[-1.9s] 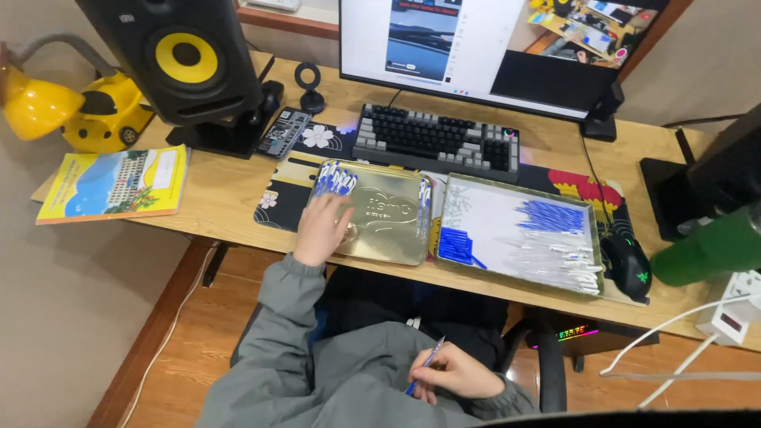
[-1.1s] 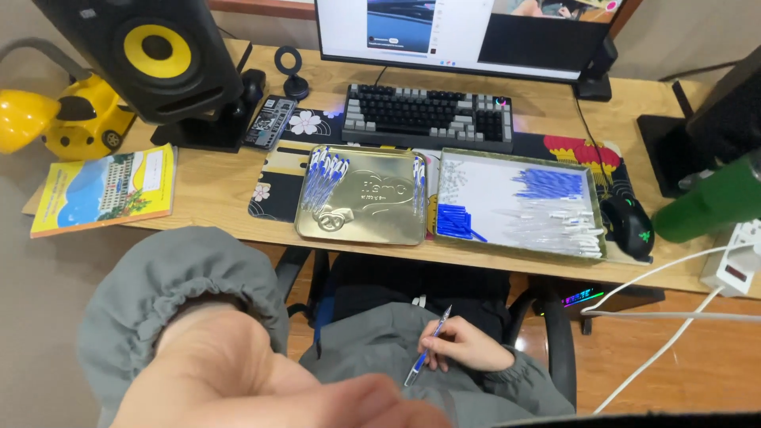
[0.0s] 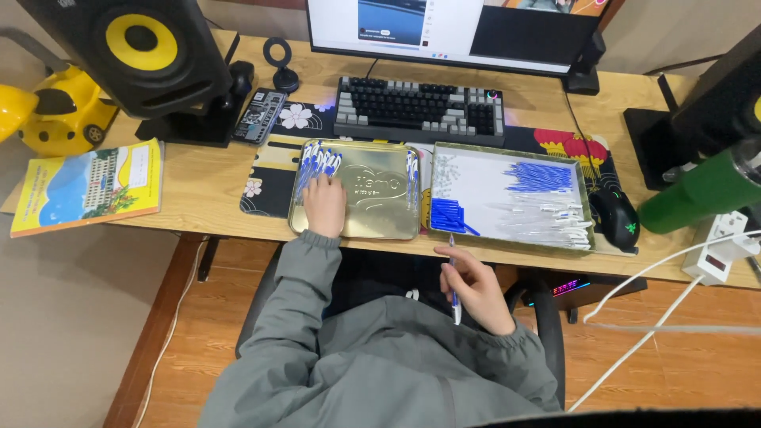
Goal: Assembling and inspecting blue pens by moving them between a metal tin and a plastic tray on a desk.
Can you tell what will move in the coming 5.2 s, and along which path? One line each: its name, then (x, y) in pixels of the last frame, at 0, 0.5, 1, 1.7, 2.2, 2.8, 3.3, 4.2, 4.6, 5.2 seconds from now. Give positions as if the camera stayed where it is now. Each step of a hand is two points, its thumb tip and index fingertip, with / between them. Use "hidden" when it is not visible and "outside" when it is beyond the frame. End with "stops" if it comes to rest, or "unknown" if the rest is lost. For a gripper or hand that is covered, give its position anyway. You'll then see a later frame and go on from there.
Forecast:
blue and white pen: (454, 281) (453, 275) (492, 279) (505, 293) (481, 284) (479, 285) (491, 283) (524, 275) (525, 273) (532, 269)
blue and white pen: hidden (322, 168) (454, 257) (439, 249) (440, 232) (441, 235) (450, 241) (504, 234) (506, 233) (487, 246)
left hand: (343, 192)/(335, 187) (325, 184)/(326, 184) (444, 261)/(455, 248) (442, 234)/(450, 222) (437, 231)/(437, 215) (443, 236)/(441, 221) (447, 239)/(443, 223) (459, 223)/(461, 219) (456, 225)/(455, 223) (447, 233)/(466, 225)
right hand: (445, 268)/(435, 249) (460, 268)/(451, 254) (477, 260)/(473, 244) (495, 258)/(470, 244) (456, 250)/(454, 241) (455, 254)/(454, 247) (470, 253)/(465, 243) (507, 243)/(510, 241) (508, 243)/(511, 239) (518, 243)/(510, 232)

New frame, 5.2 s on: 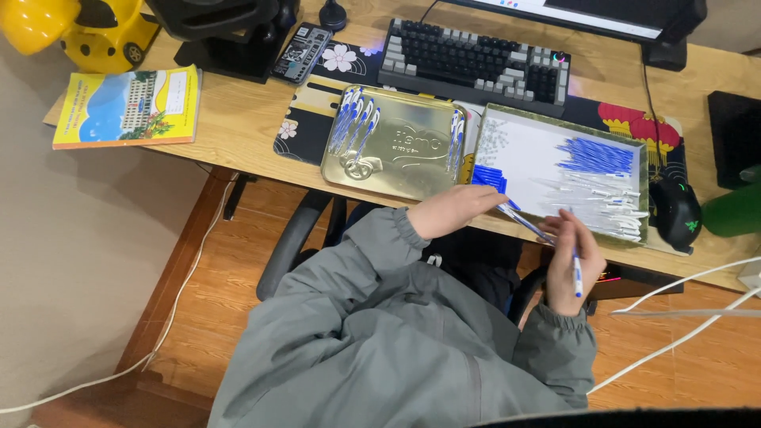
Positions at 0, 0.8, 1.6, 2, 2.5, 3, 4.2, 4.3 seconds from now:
blue and white pen: (575, 254) (588, 223) (618, 220) (582, 223) (540, 150) (511, 177) (593, 163) (579, 190)
blue and white pen: (528, 224) (573, 178) (607, 212) hidden hidden hidden hidden hidden
blue and white pen: hidden hidden hidden hidden hidden hidden (412, 137) (455, 157)
thin blue ink refill: hidden (514, 218) (510, 201) (513, 204) (487, 184) (474, 186) hidden hidden
left hand: (486, 205)/(508, 198) (504, 230)/(517, 217) (499, 222)/(510, 218) (497, 225)/(509, 217) (483, 209)/(494, 203) (476, 201)/(487, 197) (402, 156)/(409, 140) (430, 170)/(444, 156)
right hand: (565, 224)/(557, 213) (575, 166)/(561, 162) (598, 214)/(592, 205) (558, 191)/(540, 176) (516, 140)/(520, 151) (476, 158)/(468, 159) (574, 144)/(567, 138) (552, 156)/(539, 146)

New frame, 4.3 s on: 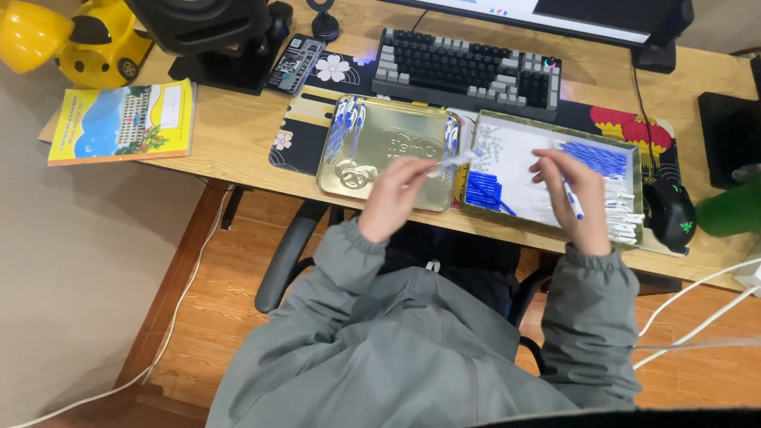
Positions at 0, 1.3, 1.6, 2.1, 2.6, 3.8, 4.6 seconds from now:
blue and white pen: (570, 195) (545, 279) (542, 277) (528, 274) (528, 275) (513, 281) (521, 271)
blue and white pen: (447, 164) (482, 227) (477, 218) (481, 224) (480, 225) (476, 224) (490, 241)
left hand: (423, 178)/(436, 163) (494, 231)/(502, 217) (475, 217)/(491, 218) (487, 226)/(490, 213) (494, 230)/(494, 211) (485, 224)/(488, 210) (498, 246)/(501, 232)
right hand: (542, 161)/(530, 152) (514, 247)/(509, 233) (505, 245)/(495, 237) (494, 246)/(491, 235) (499, 242)/(495, 235) (489, 244)/(488, 232) (499, 242)/(501, 231)

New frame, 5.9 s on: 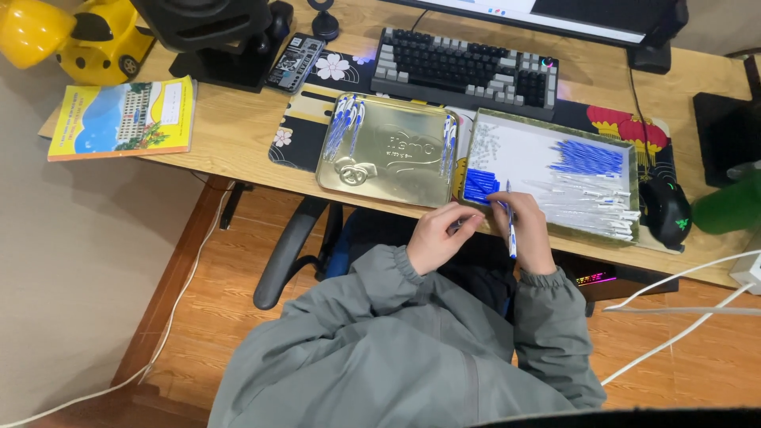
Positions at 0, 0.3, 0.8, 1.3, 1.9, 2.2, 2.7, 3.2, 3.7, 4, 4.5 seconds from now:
blue and white pen: (510, 221) (512, 257) (529, 268) (533, 253) (566, 224) (586, 218) (563, 199) (514, 150) (513, 147) (529, 185) (524, 197)
blue and white pen: (458, 224) (475, 229) (530, 252) (529, 213) (564, 166) (581, 176) hidden hidden hidden hidden hidden
thin blue ink refill: hidden hidden hidden hidden (504, 224) (500, 214) (498, 205) (494, 200) (489, 200) (475, 193) (470, 190)
left hand: (479, 219)/(480, 217) (478, 223)/(481, 224) (478, 223)/(491, 224) (497, 251)/(504, 239) (490, 241)/(498, 231) (487, 237)/(494, 227) (484, 231)/(490, 221) (482, 227)/(488, 218) (480, 226)/(486, 215) (475, 216)/(480, 207) (465, 209)/(463, 187)
right hand: (496, 206)/(488, 199) (492, 231)/(485, 230) (508, 244)/(508, 233) (517, 221)/(510, 217) (546, 174)/(543, 179) (566, 181)/(561, 185) (521, 171)/(520, 171) (508, 159)/(510, 157) (500, 148)/(503, 149) (479, 167)/(478, 163) (479, 186)/(470, 172)

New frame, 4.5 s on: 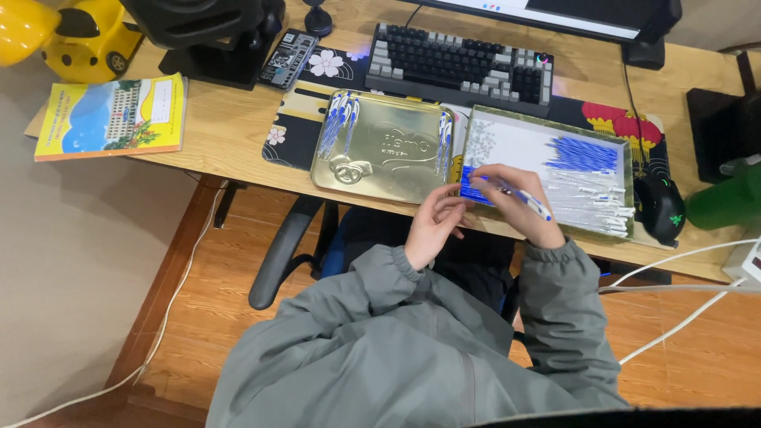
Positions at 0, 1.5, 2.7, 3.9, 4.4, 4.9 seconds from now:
blue and white pen: (520, 196) (627, 228) (574, 270) (536, 275) (522, 280) (525, 280)
blue and white pen: hidden hidden (510, 240) (479, 222) stops
left hand: (461, 208)/(459, 186) (351, 138)/(361, 128) (471, 232)/(483, 221) (486, 231)/(484, 215) (488, 235)/(482, 222) (488, 236)/(481, 222)
right hand: (475, 185)/(466, 172) (613, 220)/(614, 213) (566, 233)/(550, 232) (498, 240)/(500, 234) (488, 239)/(489, 234) (488, 240)/(488, 234)

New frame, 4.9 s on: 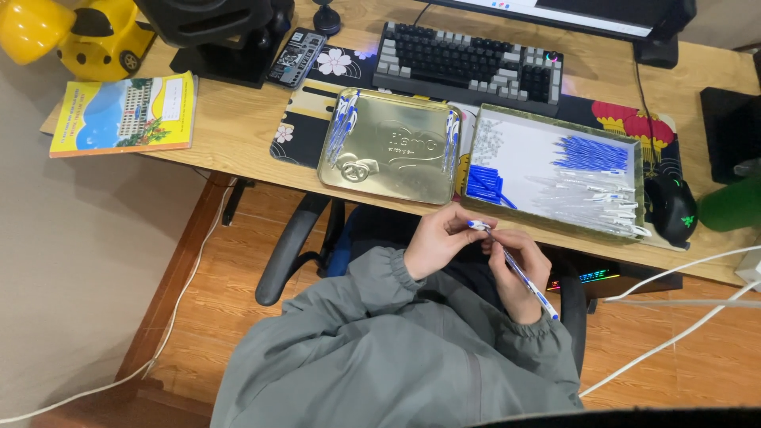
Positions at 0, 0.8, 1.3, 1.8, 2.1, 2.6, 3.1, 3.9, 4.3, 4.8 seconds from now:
blue and white pen: (528, 281) (532, 283) (520, 277) (567, 286) (503, 220) (494, 224) (490, 246) (545, 228) (579, 218) (571, 184)
blue and white pen: (480, 227) (483, 230) (482, 239) (485, 239) (456, 199) (448, 186) (478, 223) (539, 168) (565, 172) (552, 142)
thin blue ink refill: hidden hidden hidden hidden hidden hidden hidden (492, 213) (492, 199) (486, 191)
blue pen plunger: hidden hidden (505, 241) (551, 244) (492, 197) hidden hidden hidden hidden hidden
left hand: (492, 236)/(485, 223) (493, 238)/(488, 227) (496, 246)/(497, 230) (492, 242)/(496, 234) (465, 207)/(466, 190) (452, 192)/(451, 168) (457, 197)/(460, 193) (484, 227)/(483, 217) (478, 220)/(477, 212) (473, 216)/(473, 211)
right hand: (491, 240)/(491, 235) (490, 245)/(491, 238) (497, 240)/(499, 230) (559, 249)/(547, 241) (488, 197)/(494, 192) (480, 198)/(482, 193) (467, 216)/(467, 206) (528, 169)/(524, 168) (548, 172)/(552, 189) (534, 146)/(533, 163)

